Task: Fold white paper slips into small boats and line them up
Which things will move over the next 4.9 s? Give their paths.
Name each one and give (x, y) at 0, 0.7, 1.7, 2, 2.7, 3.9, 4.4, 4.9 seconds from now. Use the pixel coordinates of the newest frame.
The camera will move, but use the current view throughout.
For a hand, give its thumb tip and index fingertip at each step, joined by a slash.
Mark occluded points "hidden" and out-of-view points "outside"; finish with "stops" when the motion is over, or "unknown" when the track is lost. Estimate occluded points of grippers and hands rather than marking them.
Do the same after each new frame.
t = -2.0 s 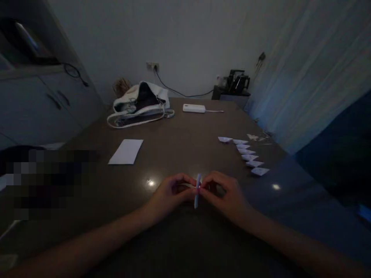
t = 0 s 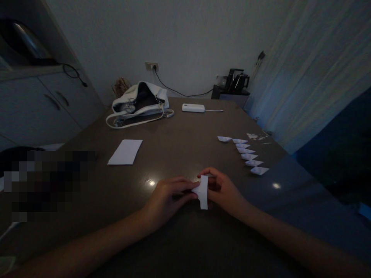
folded white paper slip: (202, 192) (202, 199) (194, 182) (195, 182) (195, 187) (198, 191) (199, 186) (201, 189)
left hand: (195, 196)/(203, 186) (200, 203)/(202, 193) (197, 192)/(190, 190) (197, 192)/(192, 192) (193, 193)/(193, 185) (193, 199)/(196, 197) (194, 189)/(194, 188) (199, 195)/(197, 193)
right hand: (198, 193)/(200, 179) (200, 199)/(196, 181) (199, 189)/(196, 188) (199, 188)/(197, 189) (195, 190)/(197, 196) (196, 196)/(194, 195) (197, 189)/(192, 187) (196, 195)/(197, 193)

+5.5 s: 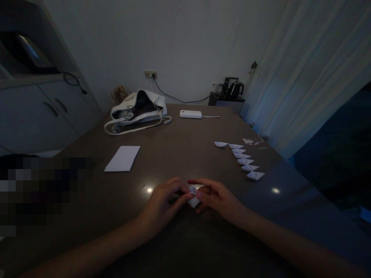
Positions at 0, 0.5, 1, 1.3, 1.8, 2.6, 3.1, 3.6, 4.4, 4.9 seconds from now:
folded white paper slip: (194, 197) (195, 189) (196, 189) (196, 188) (196, 189) (196, 189) (197, 202) (195, 190) (197, 188) (192, 197)
left hand: (191, 195)/(190, 199) (191, 196)/(189, 197) (193, 195)/(188, 194) (192, 193)/(190, 195) (190, 193)/(189, 196) (187, 194)/(189, 190) (192, 212)/(192, 211) (193, 196)/(189, 195) (195, 198)/(193, 197) (192, 198)/(195, 195)
right hand: (194, 197)/(186, 184) (197, 192)/(198, 178) (196, 192)/(198, 181) (197, 190)/(198, 181) (197, 191)/(198, 182) (195, 193)/(196, 188) (194, 202)/(196, 198) (195, 192)/(195, 188) (196, 187)/(195, 179) (192, 196)/(192, 186)

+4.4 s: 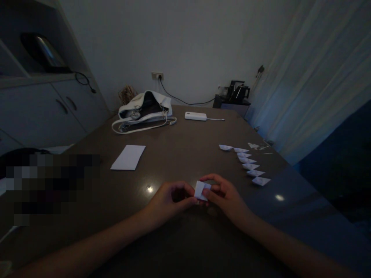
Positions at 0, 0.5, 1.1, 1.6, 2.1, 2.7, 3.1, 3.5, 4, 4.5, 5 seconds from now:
folded white paper slip: (202, 191) (197, 200) (195, 200) (198, 210) (195, 218) (197, 207) (200, 199) (197, 205) (195, 206) (195, 207) (196, 203)
left hand: (200, 201)/(198, 199) (197, 200)/(200, 198) (195, 191)/(199, 196) (197, 202)/(201, 201) (198, 207)/(198, 209) (199, 197)/(200, 199) (199, 205)/(199, 190) (199, 199)/(195, 193) (197, 201)/(196, 196) (196, 201)/(194, 201) (198, 199)/(195, 201)
right hand: (201, 190)/(200, 182) (197, 199)/(196, 189) (202, 196)/(201, 197) (200, 198)/(203, 196) (196, 208)/(204, 204) (201, 199)/(208, 195) (205, 193)/(208, 190) (197, 204)/(199, 200) (198, 202)/(199, 203) (199, 204)/(198, 204) (197, 200)/(199, 198)

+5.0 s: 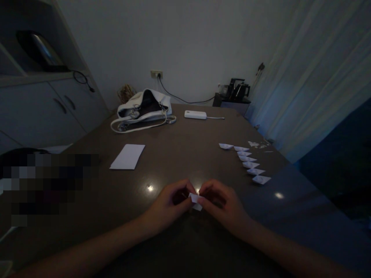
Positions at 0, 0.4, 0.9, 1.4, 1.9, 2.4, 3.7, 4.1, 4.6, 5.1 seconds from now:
folded white paper slip: (196, 202) (197, 198) (195, 201) (195, 194) (197, 191) (197, 203) (197, 206) stops
left hand: (198, 198)/(195, 200) (198, 194)/(199, 199) (195, 191)/(192, 200) (192, 185)/(189, 196) (196, 193)/(194, 196) (191, 206)/(193, 205) (189, 201)/(187, 205) (188, 201)/(185, 200) (188, 201)/(195, 199) (189, 202)/(196, 199)
right hand: (197, 200)/(199, 197) (199, 195)/(201, 199) (201, 193)/(203, 200) (195, 200)/(199, 213) (198, 197)/(198, 202) (204, 204)/(202, 210) (201, 201)/(202, 204) (201, 201)/(205, 203) (204, 202)/(205, 199) (205, 202)/(203, 201)

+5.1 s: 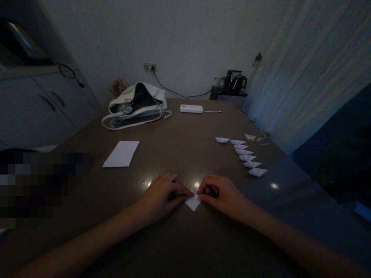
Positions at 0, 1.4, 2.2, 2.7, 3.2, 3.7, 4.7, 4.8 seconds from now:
folded white paper slip: (193, 202) (193, 199) (193, 192) (194, 193) (192, 200) (192, 198) stops
left hand: (186, 197)/(192, 194) (186, 198)/(190, 193) (190, 190)/(190, 194) (191, 194)/(191, 192) (185, 205)/(187, 205) (185, 199)/(185, 202) stops
right hand: (201, 196)/(200, 195) (199, 197)/(197, 194) (197, 191)/(194, 188) (197, 192)/(196, 194) (201, 204)/(198, 206) (198, 199)/(197, 202) (199, 196)/(193, 199) (202, 200)/(193, 201)

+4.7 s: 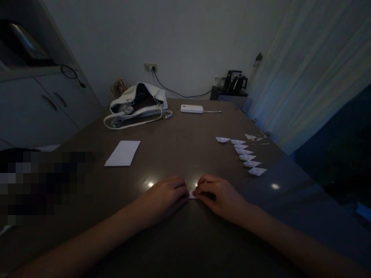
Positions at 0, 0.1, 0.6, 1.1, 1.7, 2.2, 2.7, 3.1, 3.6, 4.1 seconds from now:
left hand: (187, 197)/(188, 199) (187, 198)/(187, 201) (188, 196)/(187, 200) (190, 205)/(187, 205) (184, 203)/(186, 205) (178, 202)/(180, 207) (190, 204)/(188, 202) (189, 195)/(191, 191) (193, 195)/(192, 187) (194, 192)/(193, 187)
right hand: (199, 195)/(194, 197) (203, 198)/(194, 199) (204, 207)/(194, 200) (208, 205)/(190, 201) (216, 201)/(196, 203) (220, 195)/(198, 200) (198, 198)/(197, 195) (196, 194)/(194, 195) (193, 195)/(191, 192) (193, 195)/(191, 191)

